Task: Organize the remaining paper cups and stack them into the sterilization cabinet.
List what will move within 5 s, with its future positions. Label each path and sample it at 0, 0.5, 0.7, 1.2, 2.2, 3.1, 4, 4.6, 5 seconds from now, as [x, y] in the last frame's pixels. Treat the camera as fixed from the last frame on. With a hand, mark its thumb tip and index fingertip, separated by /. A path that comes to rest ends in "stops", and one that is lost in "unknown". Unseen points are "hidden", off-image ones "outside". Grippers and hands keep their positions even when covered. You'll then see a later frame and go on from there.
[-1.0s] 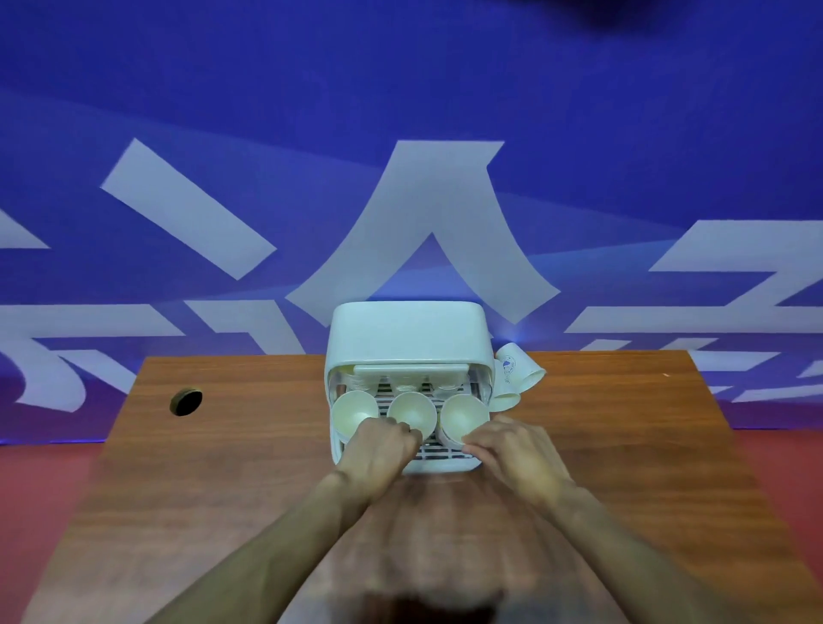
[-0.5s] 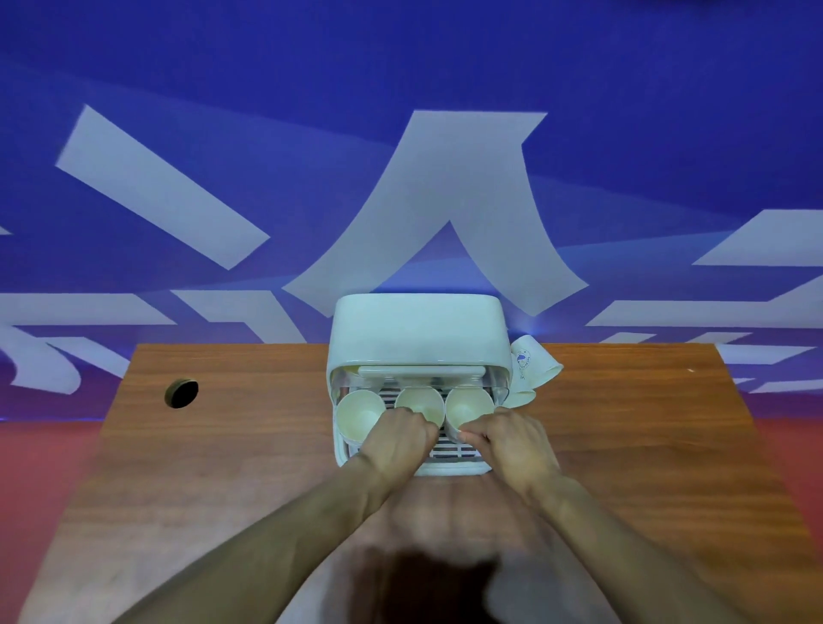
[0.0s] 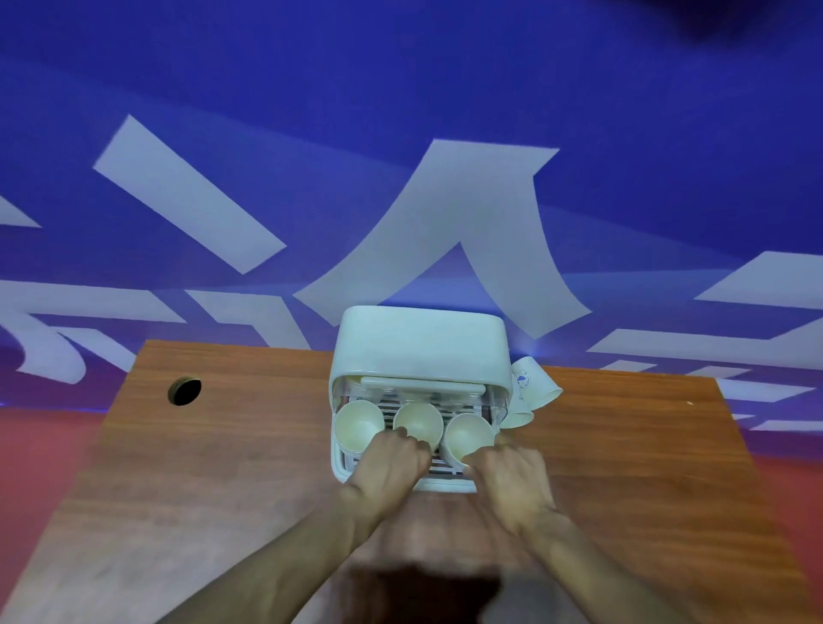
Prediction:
white paper cup: [517, 407] [517, 407] [517, 407] [519, 388] [574, 438] [477, 421] [421, 432] stops
white paper cup: [535, 383] [535, 383] [535, 383] [541, 380] [603, 419] [553, 418] [476, 438] [464, 435] [464, 435]
left hand: [392, 453]/[409, 456] [412, 466]/[420, 464] [471, 462]/[475, 466] [544, 419]/[545, 418] [578, 466]/[574, 441] [483, 452]/[467, 455] [365, 514]/[392, 500] [397, 455]/[401, 460] [396, 456]/[409, 453]
right hand: [467, 459]/[475, 464] [474, 478]/[468, 457] [529, 452]/[520, 446] [558, 396]/[559, 409] [615, 452]/[616, 447] [565, 452]/[568, 450] [483, 468]/[481, 468] [461, 458]/[458, 461] [458, 455]/[459, 456]

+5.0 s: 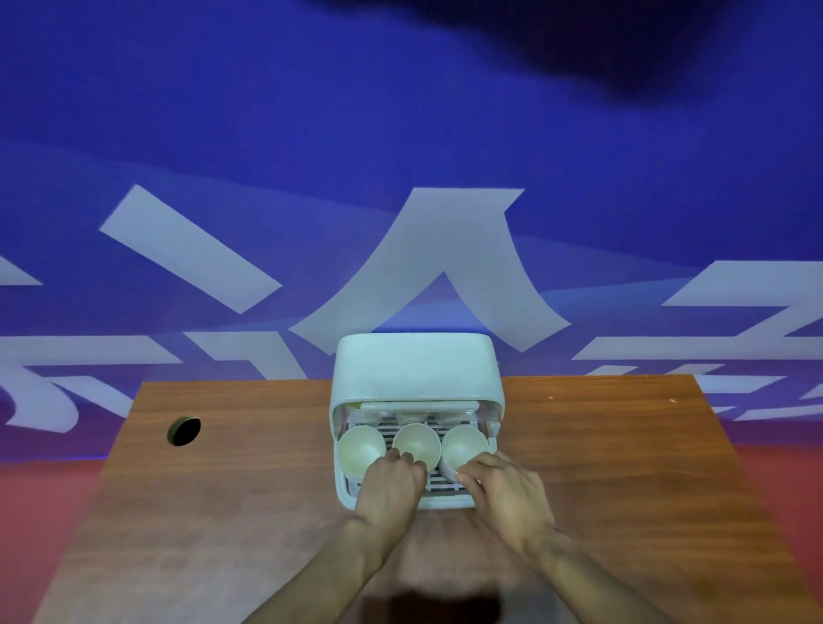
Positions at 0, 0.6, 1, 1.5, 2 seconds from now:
clear cabinet lid with white handle: [418, 412] [419, 409] [417, 411] [417, 443] [416, 456]
left hand: [399, 477]/[412, 473] [373, 425]/[377, 415] [377, 409]/[375, 418] [371, 498]/[369, 501] [353, 572]/[361, 554]
right hand: [459, 470]/[460, 471] [464, 417]/[459, 400] [467, 402]/[456, 405] [461, 472]/[452, 465] [466, 525]/[451, 515]

